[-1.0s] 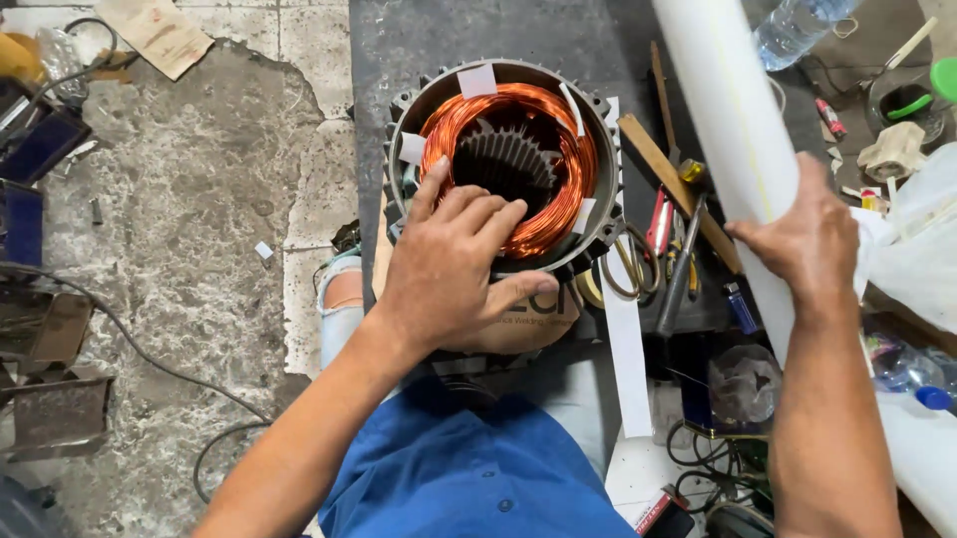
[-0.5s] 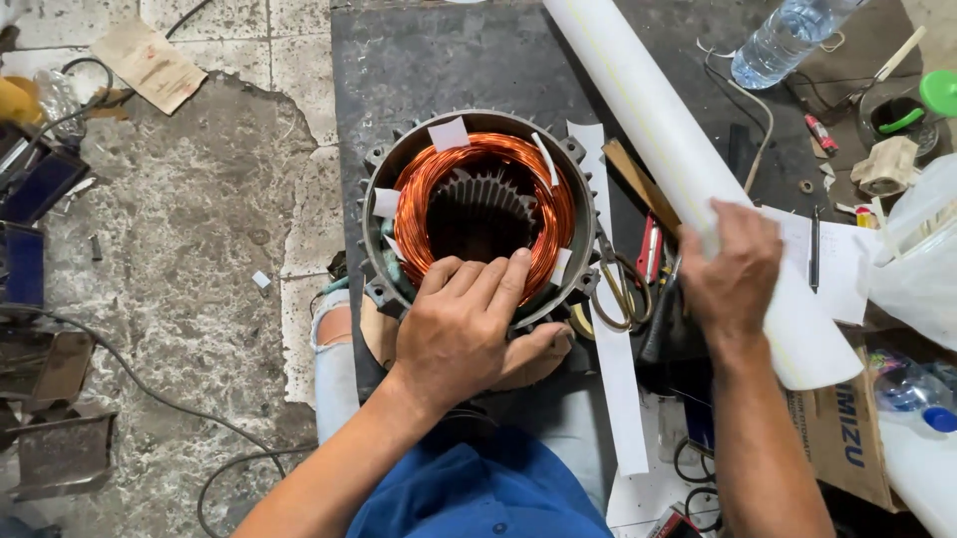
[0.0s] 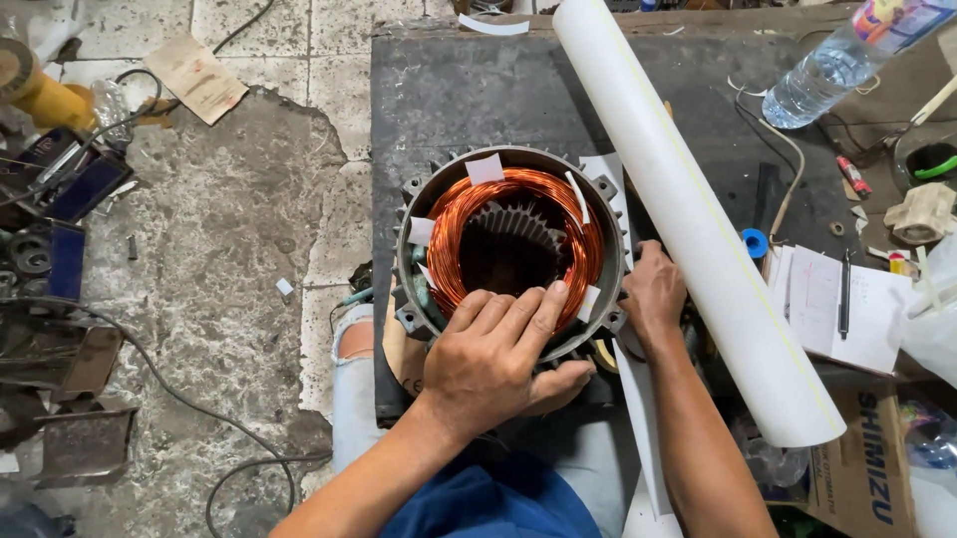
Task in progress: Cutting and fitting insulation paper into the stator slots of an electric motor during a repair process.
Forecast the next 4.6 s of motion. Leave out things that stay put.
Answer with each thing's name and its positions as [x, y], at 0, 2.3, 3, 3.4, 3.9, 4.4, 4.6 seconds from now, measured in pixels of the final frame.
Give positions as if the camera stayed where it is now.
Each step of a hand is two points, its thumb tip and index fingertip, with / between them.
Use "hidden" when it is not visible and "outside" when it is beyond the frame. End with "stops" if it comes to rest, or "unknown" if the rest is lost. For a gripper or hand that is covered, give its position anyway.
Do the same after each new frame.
long insulation paper strip: [631, 351] [951, 413] [726, 340] [694, 313] [727, 311] [647, 242] [643, 219]
motor stator with copper windings: [511, 251] [517, 271] [492, 258] stops
left hand: [594, 365]/[562, 284] [596, 376]/[563, 306] [576, 389]/[543, 303] [566, 346]/[556, 278] [531, 303]/[523, 254] [443, 183]/[453, 151] [442, 184]/[455, 150]
right hand: [640, 268]/[642, 252] [955, 444]/outside [757, 362]/[773, 370] [707, 340]/[755, 310] [739, 356]/[743, 305] [623, 297]/[648, 253] [620, 275]/[638, 240]

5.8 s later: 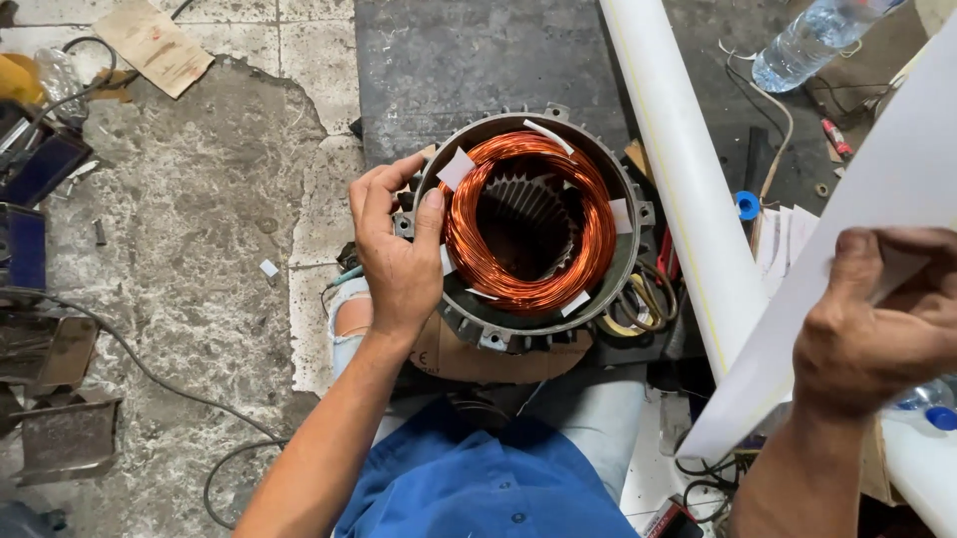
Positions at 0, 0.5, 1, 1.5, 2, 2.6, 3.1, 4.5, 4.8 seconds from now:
long insulation paper strip: [830, 247] [788, 289] [743, 327] [748, 395] [700, 341] [695, 364] [683, 360] [685, 366] [668, 342]
motor stator with copper windings: [526, 227] [558, 225] [565, 218] [547, 219] [520, 214] [517, 217] [512, 215] [537, 235] [538, 230]
left hand: [433, 191]/[422, 158] [524, 223]/[517, 194] [600, 239]/[591, 150] [623, 296]/[587, 250] [613, 303]/[571, 245] [610, 306]/[568, 247] [610, 304]/[568, 246] [579, 150]/[564, 151] [569, 153]/[563, 151]
right hand: [861, 224]/[883, 239] [785, 294]/[811, 319] [757, 289]/[760, 281] [716, 305]/[724, 328] [699, 281]/[712, 318] [683, 278]/[717, 324] [648, 248]/[678, 286] [619, 194]/[634, 213] [623, 195]/[631, 205]

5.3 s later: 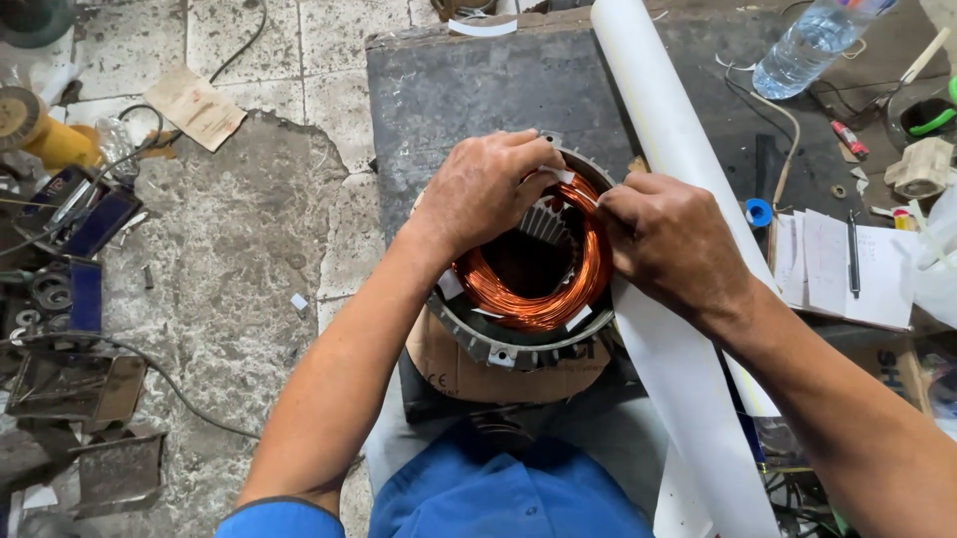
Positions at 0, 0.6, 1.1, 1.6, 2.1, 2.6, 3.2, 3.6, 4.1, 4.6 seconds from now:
long insulation paper strip: [680, 374] [663, 347] [646, 348] [648, 341] [643, 346] [611, 358] [598, 362] [573, 372] [583, 377] [592, 376]
left hand: [550, 178]/[554, 172] [551, 177]/[555, 170] [552, 174]/[551, 168] [549, 167]/[542, 174] [552, 162]/[537, 171] [544, 164]/[537, 175] [523, 198]/[537, 173] [546, 177]/[533, 171] [547, 175]/[540, 168] [533, 177]/[524, 170]
right hand: [602, 211]/[605, 219] [596, 200]/[600, 209] [590, 199]/[599, 212] [586, 199]/[602, 211] [590, 208]/[593, 201] [582, 198]/[581, 191] [579, 200]/[600, 205] [585, 199]/[607, 226] [591, 192]/[609, 218] [597, 187]/[613, 216]

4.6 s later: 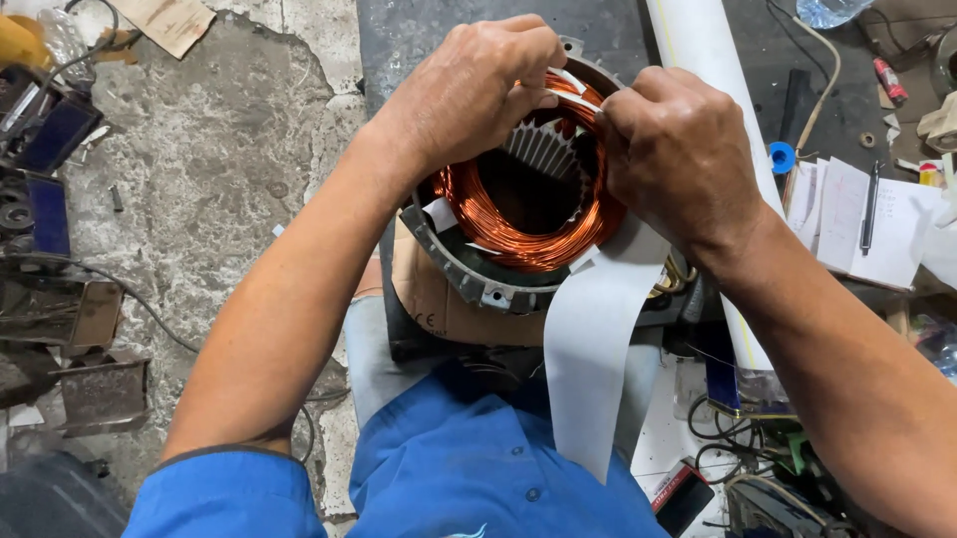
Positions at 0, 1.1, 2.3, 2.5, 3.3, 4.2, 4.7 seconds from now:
long insulation paper strip: [594, 321] [613, 314] [609, 319] [600, 313] [589, 313] [586, 298] [576, 302]
left hand: [545, 88]/[536, 78] [526, 96]/[502, 90] [543, 57]/[544, 68] [547, 62]/[549, 74] [565, 63]/[560, 70] [628, 107]/[617, 110] [593, 96]/[590, 103]
right hand: [618, 107]/[634, 143] [619, 94]/[637, 130] [628, 113]/[633, 137] [620, 117]/[617, 138] [620, 115]/[622, 129] [643, 157]/[650, 162] [635, 147]/[638, 126]

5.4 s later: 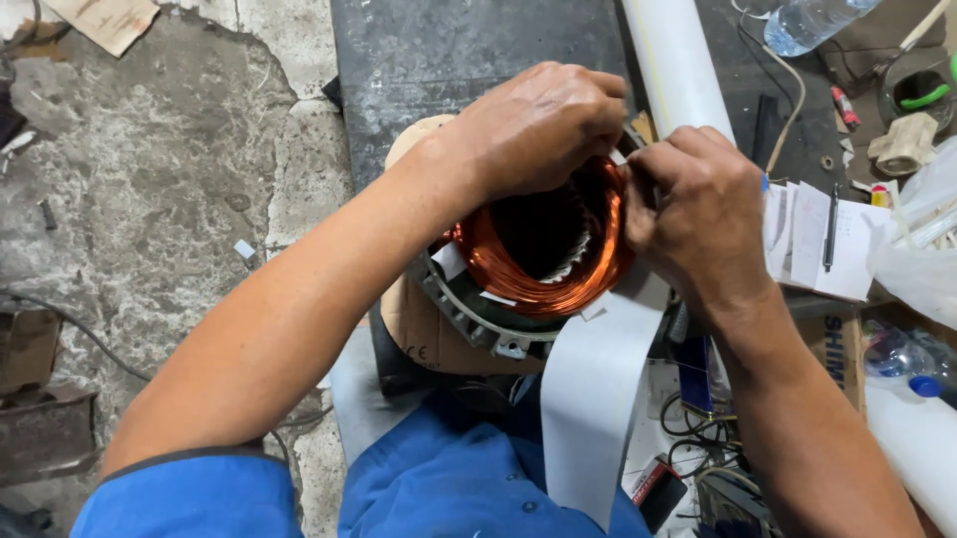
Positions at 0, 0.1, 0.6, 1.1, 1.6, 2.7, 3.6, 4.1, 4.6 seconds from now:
long insulation paper strip: [598, 351] [610, 358] [634, 379] [662, 387] [647, 392] [625, 391] [678, 359] [665, 377] [648, 385]
motor stator with copper windings: [531, 227] [531, 231] [539, 231] [538, 223] [536, 223] [530, 226] [547, 236] stops
black pen: [830, 227] [830, 227] hidden hidden hidden hidden [836, 217] [850, 222] [848, 236]
left hand: [602, 138]/[586, 156] [600, 139]/[588, 157] [562, 113]/[573, 121] [541, 166]/[528, 148] [523, 144]/[517, 150] [505, 128]/[517, 142] [637, 178]/[631, 173] [635, 174]/[628, 177] [624, 148]/[631, 126]
right hand: [624, 176]/[635, 184] [614, 182]/[630, 189] [623, 177]/[635, 189] [635, 175]/[642, 181] [628, 169]/[638, 187] [621, 167]/[630, 190] [822, 241]/[832, 233] [836, 255]/[834, 244] [771, 292]/[787, 240]

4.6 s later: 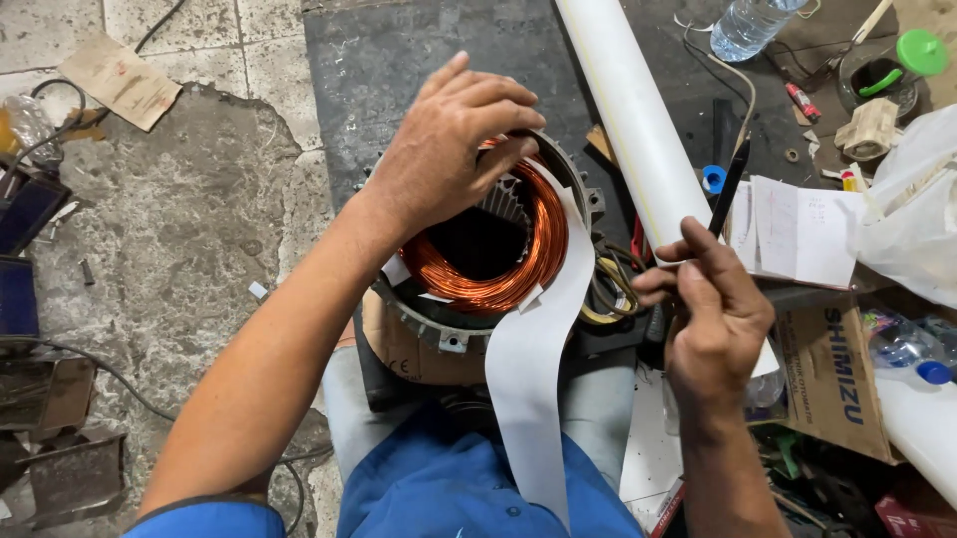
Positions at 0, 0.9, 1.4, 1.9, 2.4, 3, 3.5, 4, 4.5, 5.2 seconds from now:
long insulation paper strip: [529, 344] [529, 344] [529, 344] [554, 333] [513, 357] [443, 352] [475, 325] [493, 319] [508, 312] [506, 310]
black pen: [725, 202] [630, 180] [586, 112] [619, 166] [595, 163] [608, 150] [631, 173] [644, 177] [650, 182] [651, 183]
left hand: [533, 147]/[538, 128] [381, 182]/[405, 123] [365, 233]/[358, 180] [364, 234]/[360, 180] [361, 230]/[356, 171] [349, 238]/[369, 201] [349, 234]/[374, 205] [354, 236]/[384, 218] [360, 234]/[389, 217] [358, 227]/[388, 221]
right hand: [687, 266]/[693, 216] [658, 215]/[619, 160] [613, 140]/[586, 116] [590, 222]/[586, 169] [572, 245]/[568, 191] [581, 235]/[587, 192] [587, 246]/[607, 204] [596, 249]/[620, 212] [596, 255]/[625, 218] [590, 254]/[623, 219]

